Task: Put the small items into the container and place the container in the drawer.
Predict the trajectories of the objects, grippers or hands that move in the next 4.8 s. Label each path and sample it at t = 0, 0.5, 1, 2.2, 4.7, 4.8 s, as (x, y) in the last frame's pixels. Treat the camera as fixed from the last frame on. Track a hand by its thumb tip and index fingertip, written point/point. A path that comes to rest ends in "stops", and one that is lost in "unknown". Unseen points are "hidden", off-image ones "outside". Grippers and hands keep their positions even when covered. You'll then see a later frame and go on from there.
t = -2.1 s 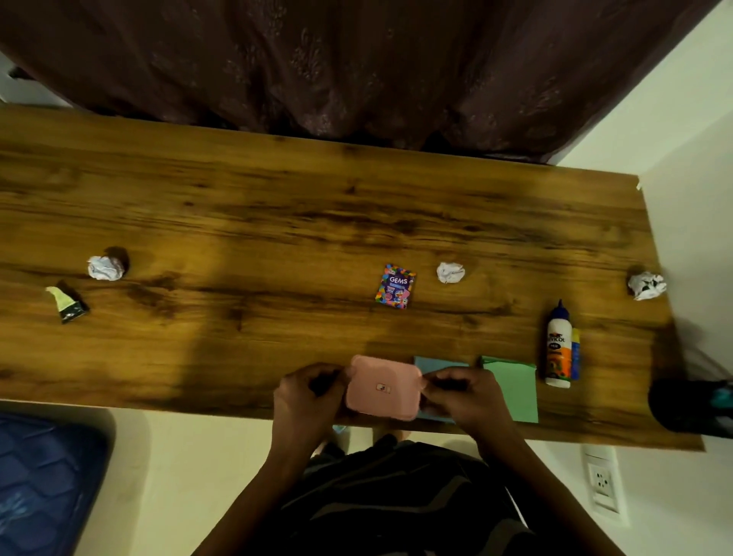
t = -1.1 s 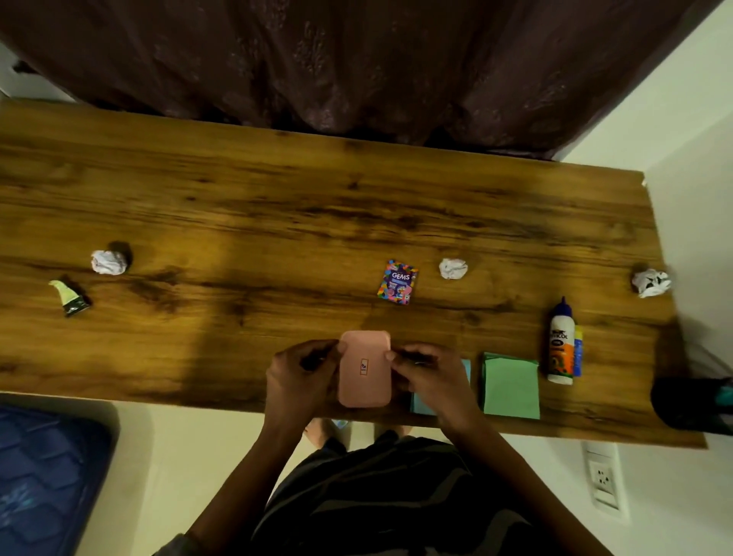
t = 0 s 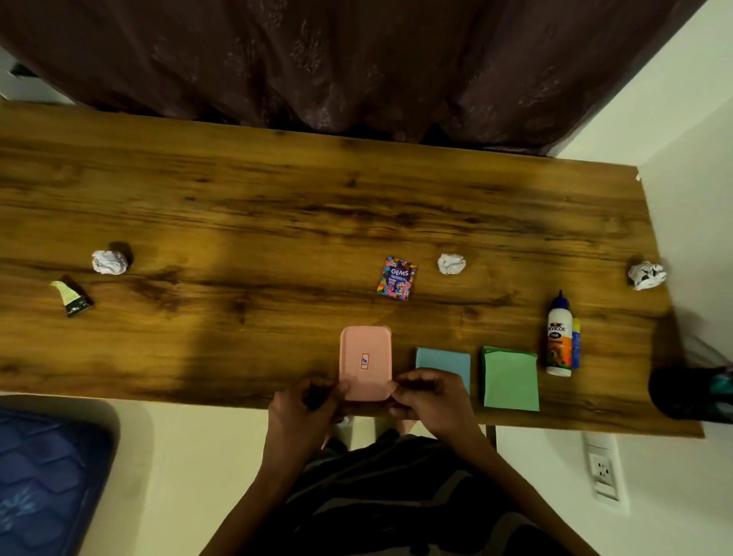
pink-lidded container: (365, 363) (365, 339) stops
left hand: (345, 385)/(339, 393) (344, 359)/(338, 365) (340, 443)/(348, 460) (310, 432)/(348, 422) unknown
right hand: (389, 389)/(392, 382) (389, 364)/(395, 358) (426, 450)/(422, 455) (512, 461)/(468, 445) unknown

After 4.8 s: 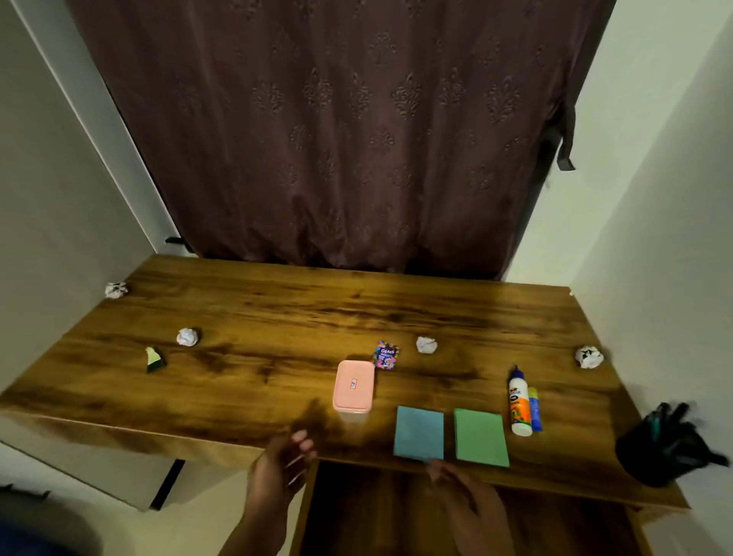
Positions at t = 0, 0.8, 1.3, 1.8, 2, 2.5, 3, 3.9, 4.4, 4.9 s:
pink-lidded container: (354, 387) (354, 388) (346, 511) (335, 519) (330, 527) (326, 526) (333, 515) stops
blue note pad: (419, 433) (419, 433) (419, 433) (419, 433) (419, 433) (419, 433) (419, 433) (420, 431) (414, 452) (405, 532)
left hand: (296, 437)/(307, 438) (337, 386)/(335, 389) (323, 508)/(325, 501) (305, 518)/(317, 516) (306, 532)/(307, 540) (299, 543)/(293, 546) outside (417, 419)/(409, 417) (393, 445)/(388, 440) (374, 535)/(373, 525)
right hand: (429, 482)/(428, 471) (369, 388)/(369, 397) (364, 520)/(363, 525) (360, 534)/(355, 547) (351, 545)/(349, 553) (340, 535)/(343, 554) outside (435, 434)/(441, 432) (438, 453)/(440, 446) (431, 534)/(432, 524)

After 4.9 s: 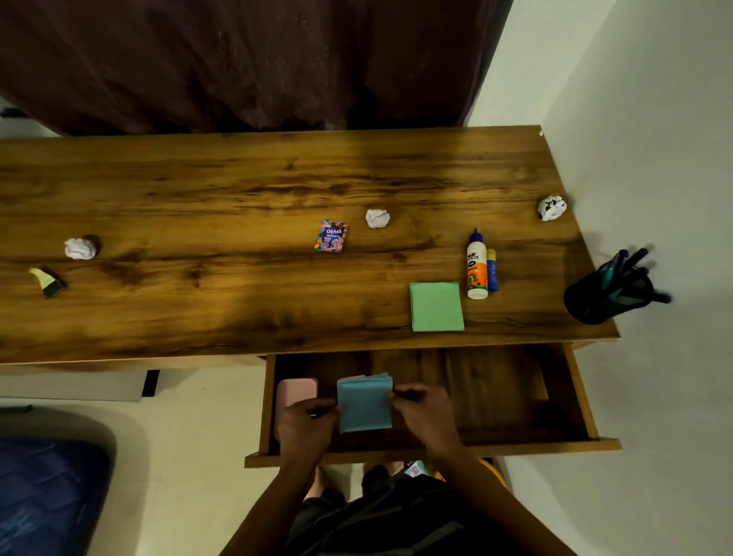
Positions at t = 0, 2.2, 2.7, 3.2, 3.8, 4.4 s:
blue note pad: (365, 402) (340, 403) stops
green note pad: (436, 306) (435, 306) (412, 356) (393, 405) (389, 406) (388, 407)
left hand: (337, 409)/(335, 400) (414, 300)/(409, 299) (390, 326)/(392, 340) (373, 387)/(376, 400) (372, 399)/(372, 411) (348, 420)/(359, 427)
right hand: (390, 398)/(391, 390) (449, 312)/(461, 302) (442, 347)/(442, 342) (420, 394)/(421, 388) (410, 404)/(416, 402) (416, 399)/(418, 395)

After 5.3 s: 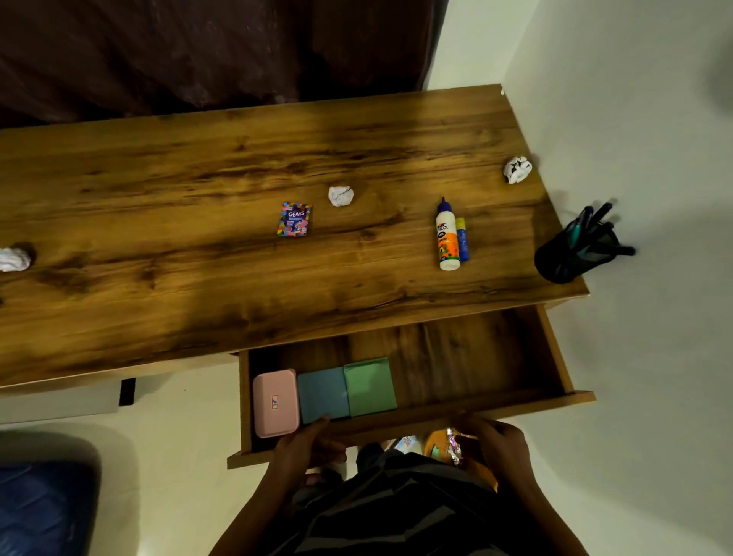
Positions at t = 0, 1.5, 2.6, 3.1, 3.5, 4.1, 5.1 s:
white and orange glue bottle: (447, 236) (442, 237) (404, 360) (404, 368) (407, 376) stops
blue and yellow glue stick: (463, 240) (455, 240) (416, 363) (415, 369) stops
wooden drawer: (403, 382) (403, 382) (403, 382) (403, 382) (403, 382) (403, 382) (404, 359)
left hand: (328, 420)/(343, 454) (453, 244)/(432, 244) (408, 351)/(399, 370) (405, 379)/(389, 390) (392, 384)/(381, 411) (317, 492)/(340, 494) (203, 455)/(257, 413)
right hand: (462, 424)/(459, 430) (455, 251)/(458, 258) (414, 368)/(428, 375) (418, 386)/(425, 382) (424, 377)/(428, 374) (473, 460)/(446, 467) (584, 406)/(525, 392)

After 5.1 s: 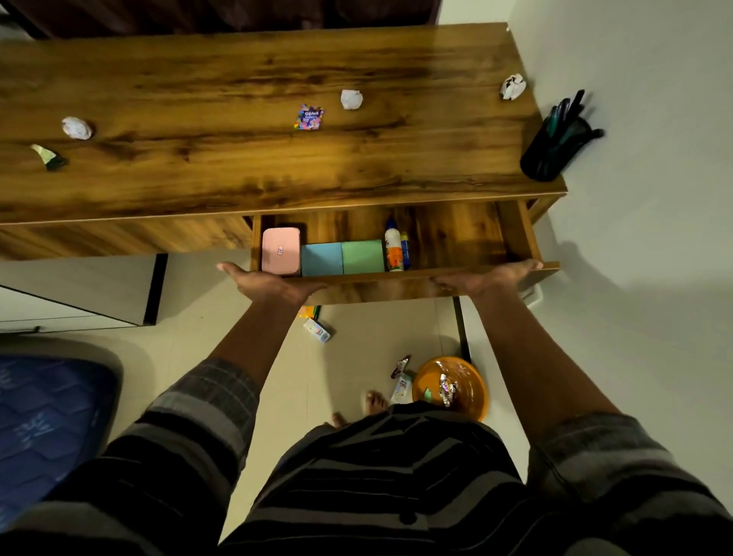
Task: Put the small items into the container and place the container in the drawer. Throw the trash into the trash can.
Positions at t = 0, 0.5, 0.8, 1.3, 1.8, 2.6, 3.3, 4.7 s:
wooden drawer: (396, 252) (393, 240) (389, 232) (395, 226) stops
left hand: (219, 249)/(264, 261) (221, 217)/(277, 218) (222, 201)/(275, 212) (226, 166)/(270, 196) (221, 177)/(283, 208) (18, 125)/(154, 134) outside outside
right hand: (538, 241)/(496, 256) (530, 197)/(492, 219) (523, 164)/(483, 194) (513, 142)/(488, 185) (508, 142)/(478, 175) (289, 41)/(275, 97) outside outside/(15, 69)

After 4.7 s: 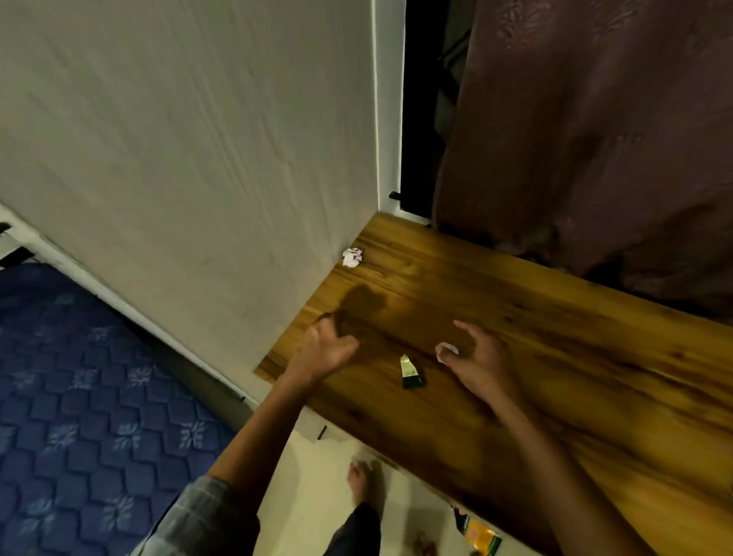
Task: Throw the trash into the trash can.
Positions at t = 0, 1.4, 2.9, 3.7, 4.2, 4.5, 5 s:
crumpled paper ball with black marks: (352, 257) (512, 375) outside outside hidden hidden hidden
crumpled white paper ball: (447, 352) (564, 451) outside hidden hidden hidden hidden
left hand: (361, 332)/(347, 321) (520, 371)/(531, 365) outside outside outside outside outside
right hand: (437, 348)/(456, 319) (543, 447)/(579, 454) outside unknown

